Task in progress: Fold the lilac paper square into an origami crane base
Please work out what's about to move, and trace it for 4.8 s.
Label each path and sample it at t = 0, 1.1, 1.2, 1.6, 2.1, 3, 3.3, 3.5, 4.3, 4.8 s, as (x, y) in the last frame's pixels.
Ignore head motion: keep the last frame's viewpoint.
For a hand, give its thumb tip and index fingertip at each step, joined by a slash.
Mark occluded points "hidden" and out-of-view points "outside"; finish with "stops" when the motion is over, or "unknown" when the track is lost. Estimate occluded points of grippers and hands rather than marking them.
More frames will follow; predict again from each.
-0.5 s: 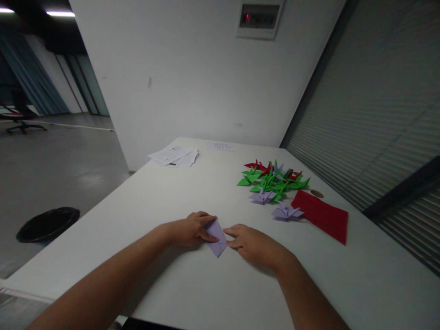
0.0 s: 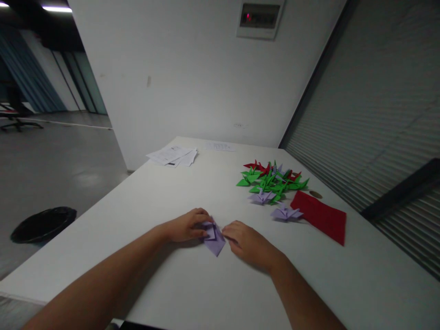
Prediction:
folded lilac paper: (215, 238) (217, 231) (218, 228) (218, 228) (217, 232) (214, 246) (215, 248) (216, 248) (221, 230) (219, 225)
left hand: (208, 237)/(215, 225) (215, 227)/(217, 228) (216, 227)/(216, 231) (211, 217)/(218, 216) (211, 220)/(218, 219) (218, 242)/(218, 222) (220, 241)/(218, 222) (221, 239)/(220, 225) (215, 223)/(205, 217) (213, 216)/(204, 210)
right hand: (231, 242)/(220, 242) (226, 237)/(219, 232) (226, 231)/(224, 233) (225, 225)/(224, 216) (224, 227)/(223, 215) (220, 239)/(217, 223) (217, 239)/(217, 222) (216, 235)/(218, 221) (222, 226)/(222, 229) (222, 225)/(223, 232)

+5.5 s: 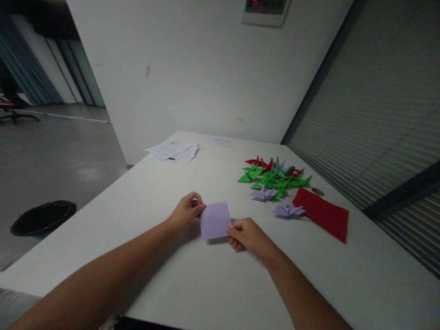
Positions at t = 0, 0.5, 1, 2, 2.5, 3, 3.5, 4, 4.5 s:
folded lilac paper: (216, 221) (217, 246) (223, 240) (222, 235) (223, 235) (223, 233) stops
left hand: (209, 205)/(201, 205) (212, 227)/(214, 223) (220, 243)/(226, 234) (213, 242)/(222, 226) (211, 237)/(221, 243) (207, 243)/(218, 249) (211, 251)/(213, 253) (208, 254)/(215, 254) (207, 258)/(207, 256)
right hand: (222, 229)/(230, 240) (228, 231)/(228, 226) (233, 228)/(232, 225) (229, 233)/(221, 221) (237, 238)/(227, 239) (234, 237)/(230, 240) (238, 243)/(235, 244) (232, 231)/(234, 233) (232, 232)/(235, 234)

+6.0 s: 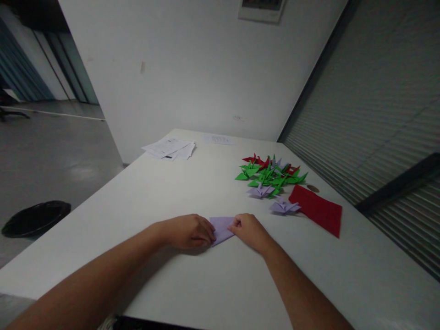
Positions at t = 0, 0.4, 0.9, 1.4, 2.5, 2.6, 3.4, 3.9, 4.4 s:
left hand: (207, 246)/(214, 254) (202, 245)/(218, 252) (204, 247)/(219, 256) (208, 247)/(218, 256) (209, 245)/(219, 256) (208, 245)/(217, 257) (206, 240)/(217, 244) (208, 240)/(216, 228) (210, 252)/(217, 231)
right hand: (229, 227)/(232, 230) (229, 228)/(232, 231) (230, 227)/(234, 230) (230, 227)/(234, 231) (225, 228)/(238, 219) (227, 226)/(240, 218) (230, 229)/(223, 226) (226, 231)/(221, 223) (228, 221)/(228, 215)

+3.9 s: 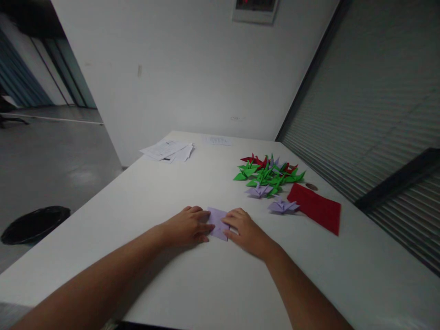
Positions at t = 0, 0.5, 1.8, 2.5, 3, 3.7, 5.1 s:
left hand: (207, 242)/(215, 229) (208, 254)/(216, 232) (206, 251)/(215, 232) (207, 246)/(215, 232) (206, 247)/(215, 232) (206, 249)/(216, 233) (212, 233)/(217, 226)
right hand: (225, 232)/(220, 224) (227, 222)/(227, 215) (227, 233)/(214, 225) stops

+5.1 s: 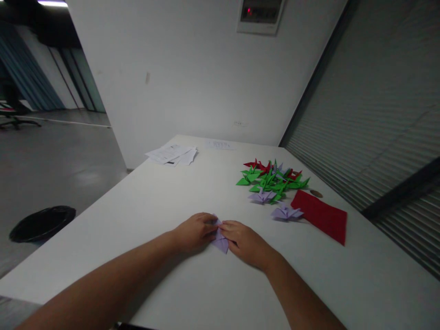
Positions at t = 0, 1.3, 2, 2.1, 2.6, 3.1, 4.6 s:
left hand: (214, 238)/(219, 232) (212, 239)/(220, 233) (212, 240)/(219, 234) (212, 240)/(219, 235) (212, 240)/(219, 235) (212, 240)/(220, 236) (209, 248)/(220, 242)

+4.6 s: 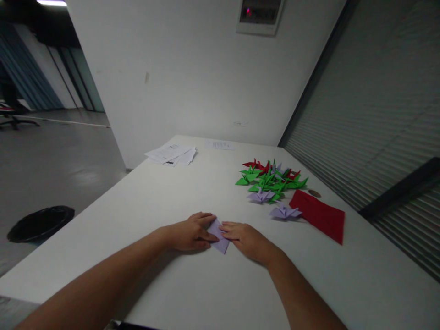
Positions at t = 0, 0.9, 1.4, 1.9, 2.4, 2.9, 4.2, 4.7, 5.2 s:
folded lilac paper: (219, 237) (218, 237) (219, 238) (219, 240) (219, 240) (219, 240) (224, 227) (220, 228) (218, 230)
left hand: (208, 248)/(219, 241) (210, 255)/(221, 242) (209, 255)/(221, 243) (209, 263)/(222, 246) (209, 246)/(219, 237) (207, 248)/(218, 239) (215, 224)/(218, 233) (221, 231)/(215, 223) (220, 228)/(214, 213)
right hand: (230, 239)/(217, 235) (235, 243)/(218, 236) (241, 244)/(230, 251) (240, 244)/(229, 249) (236, 242)/(228, 248) (233, 243)/(223, 245) (225, 229)/(224, 230) (219, 229)/(221, 228) (219, 228)/(222, 221)

